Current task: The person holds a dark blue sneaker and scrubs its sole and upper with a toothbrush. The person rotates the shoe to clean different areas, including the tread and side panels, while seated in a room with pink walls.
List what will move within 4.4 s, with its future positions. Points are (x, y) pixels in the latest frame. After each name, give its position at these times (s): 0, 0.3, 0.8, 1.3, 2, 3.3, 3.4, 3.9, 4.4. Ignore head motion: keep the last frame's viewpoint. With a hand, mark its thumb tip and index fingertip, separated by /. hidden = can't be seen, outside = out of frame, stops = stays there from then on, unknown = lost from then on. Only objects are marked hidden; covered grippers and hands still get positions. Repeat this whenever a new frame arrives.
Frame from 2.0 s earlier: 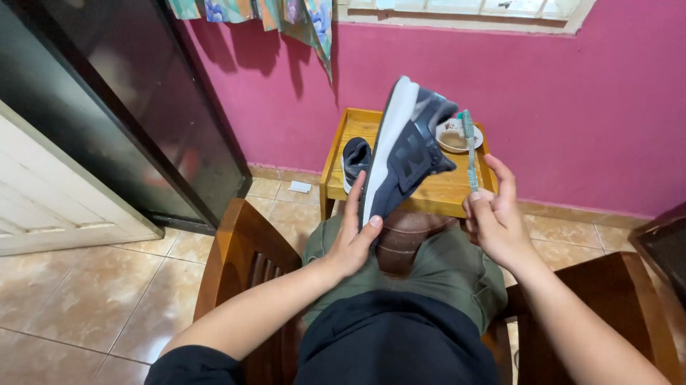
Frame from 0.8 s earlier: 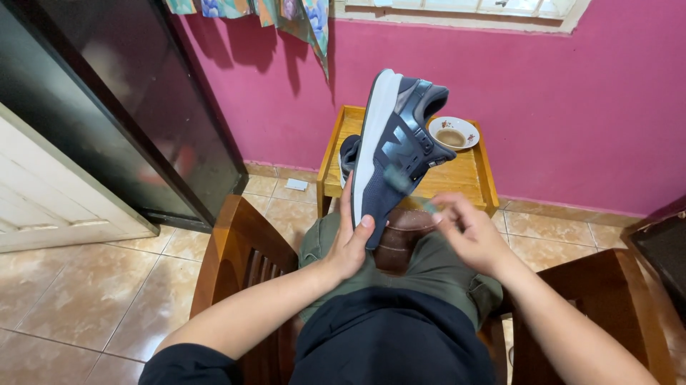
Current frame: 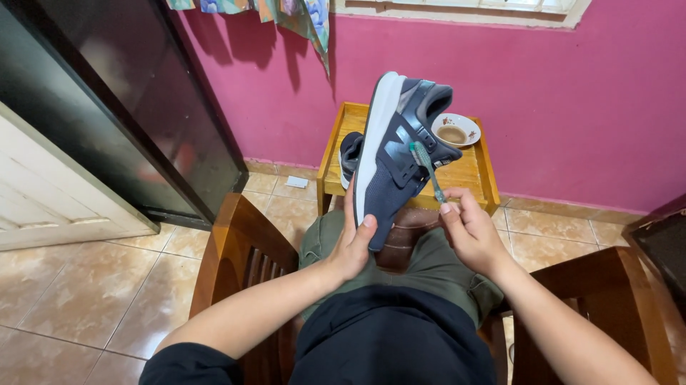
dark blue sneaker with white midsole: (397, 154) (395, 152) (389, 154) (384, 151) (410, 136) (408, 137) (420, 134) (440, 148) (440, 150)
teal toothbrush: (434, 182) (436, 184) (419, 199) (414, 207) (439, 188) (477, 154) (447, 187) (484, 171) (492, 155)
left hand: (367, 213)/(352, 175) (357, 212)/(345, 177) (364, 214)/(355, 179) (362, 204)/(349, 173) (392, 188)/(372, 149) (393, 205)/(366, 152) (394, 213)/(372, 155) (394, 226)/(393, 175) (393, 225)/(394, 175)
right hand: (448, 208)/(439, 198) (452, 207)/(449, 189) (436, 216)/(430, 199) (429, 221)/(423, 205) (462, 201)/(453, 188) (494, 177)/(487, 157) (468, 198)/(454, 184) (499, 185)/(489, 172) (504, 175)/(499, 160)

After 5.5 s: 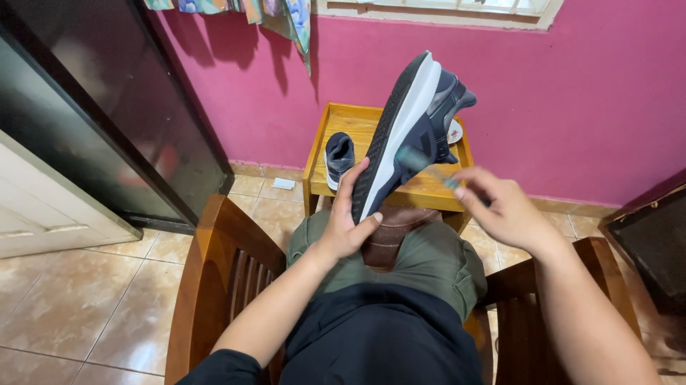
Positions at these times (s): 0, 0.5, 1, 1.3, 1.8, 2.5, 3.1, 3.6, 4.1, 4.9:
dark blue sneaker with white midsole: (411, 134) (402, 132) (407, 136) (408, 140) (410, 143) (414, 147) (412, 143) (421, 144) (391, 155) (400, 182)
teal toothbrush: (443, 179) (474, 143) (479, 140) (475, 143) (462, 153) (488, 132) (457, 149) (418, 182) (436, 173) (464, 173)
left hand: (380, 218)/(367, 160) (390, 213)/(352, 154) (387, 206)/(361, 167) (387, 204)/(370, 174) (382, 201)/(379, 177) (378, 203)/(389, 183) (377, 195)/(382, 168) (380, 195)/(388, 157) (364, 211)/(353, 166) (368, 237)/(354, 198)
right hand: (459, 192)/(447, 178) (487, 165)/(482, 146) (494, 163)/(493, 144) (488, 167)/(487, 147) (479, 174)/(473, 157) (500, 160)/(494, 140) (469, 174)/(470, 146) (428, 193)/(420, 179) (450, 195)/(443, 177) (472, 196)/(473, 177)

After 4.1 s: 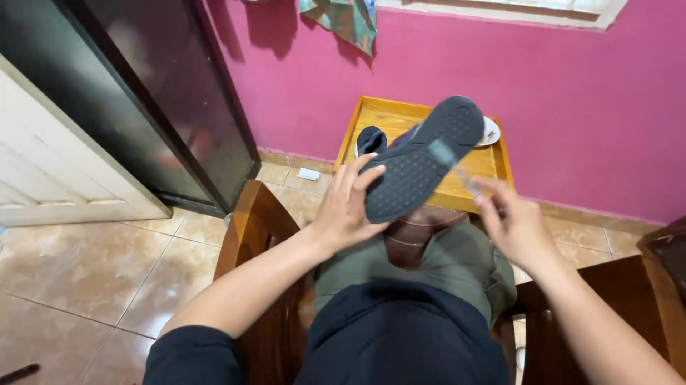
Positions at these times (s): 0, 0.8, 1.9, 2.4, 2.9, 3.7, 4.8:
dark blue sneaker with white midsole: (422, 158) (431, 186) (416, 161) (417, 166) (417, 172) (419, 172) (439, 151)
teal toothbrush: (465, 179) (494, 180) (437, 219) (445, 203) (429, 220) (446, 203) (457, 182)
left hand: (390, 213)/(384, 168) (394, 239)/(384, 200) (388, 221)/(370, 180) (392, 223)/(371, 179) (387, 223)/(381, 185) (388, 223)/(382, 185) (409, 206)/(400, 168)
right hand: (479, 201)/(472, 183) (501, 204)/(503, 184) (458, 233)/(444, 217) (462, 222)/(450, 203) (451, 235)/(438, 222) (465, 222)/(455, 204) (467, 203)/(463, 184)

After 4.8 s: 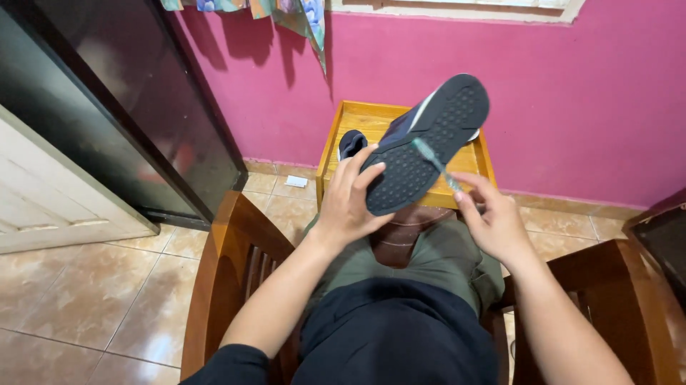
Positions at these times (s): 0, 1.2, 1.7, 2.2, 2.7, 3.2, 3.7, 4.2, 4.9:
dark blue sneaker with white midsole: (426, 144) (424, 149) (422, 147) (423, 151) (425, 144) (419, 138) (419, 137) (416, 133) (416, 129)
teal toothbrush: (447, 175) (462, 174) (457, 179) (459, 182) (483, 165) (448, 192) (435, 193) (465, 156) (465, 138)
left hand: (398, 201)/(386, 163) (407, 209)/(376, 166) (406, 208)/(373, 164) (409, 214)/(375, 165) (403, 209)/(382, 173) (398, 198)/(375, 167) (400, 197)/(376, 163) (403, 198)/(370, 160) (407, 197)/(366, 160)
right hand: (458, 196)/(453, 177) (468, 196)/(467, 176) (468, 197)/(464, 182) (470, 202)/(466, 188) (489, 181)/(488, 163) (465, 209)/(457, 192) (451, 208)/(441, 193) (464, 183)/(470, 161) (458, 171)/(468, 143)

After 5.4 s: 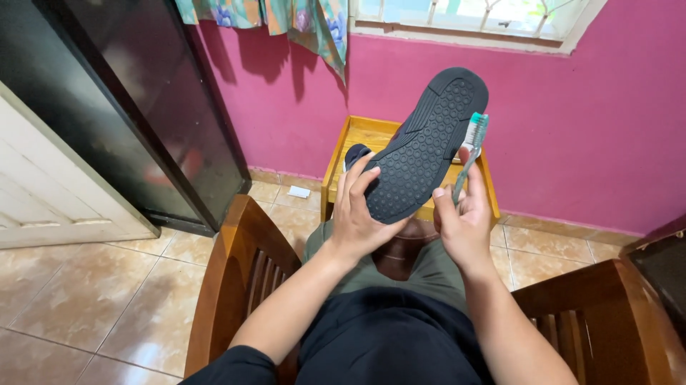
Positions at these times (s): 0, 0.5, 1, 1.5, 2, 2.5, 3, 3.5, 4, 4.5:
dark blue sneaker with white midsole: (426, 144) (427, 146) (426, 145) (424, 145) (425, 145) (426, 145) (426, 146) (427, 142) (438, 147) (433, 181)
teal toothbrush: (467, 163) (456, 165) (456, 164) (455, 165) (456, 165) (457, 166) (456, 166) (490, 148) (484, 169) (460, 205)
left hand: (413, 207)/(379, 170) (412, 209)/(379, 171) (411, 208)/(378, 169) (411, 207)/(378, 170) (411, 208)/(377, 170) (413, 208)/(377, 171) (413, 208)/(378, 171) (409, 206)/(383, 171) (415, 204)/(406, 169) (393, 230)/(405, 189)
right hand: (439, 190)/(465, 149) (430, 195)/(454, 153) (430, 198)/(453, 157) (428, 199)/(446, 161) (426, 200)/(443, 166) (425, 201)/(443, 166) (425, 201)/(441, 167) (497, 171)/(498, 147) (494, 184)/(489, 167) (468, 223)/(463, 210)

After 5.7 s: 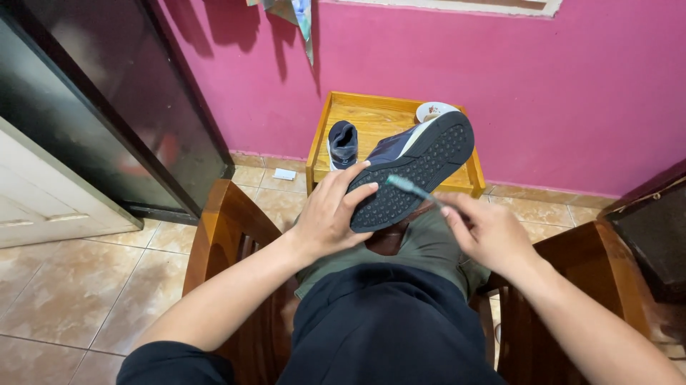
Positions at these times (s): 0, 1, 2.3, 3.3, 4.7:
dark blue sneaker with white midsole: (409, 171) (411, 169) (404, 164) (402, 167) (429, 130)
teal toothbrush: (431, 199) (449, 187) (431, 190) (428, 197) (459, 148)
left hand: (375, 216)/(380, 181) (376, 218)/(378, 181) (376, 216)/(367, 172) (371, 216)/(372, 173) (400, 186)/(396, 144)
right hand: (447, 215)/(435, 199) (454, 202)/(448, 183) (444, 211)/(434, 191) (446, 213)/(431, 196) (467, 163)/(459, 144)

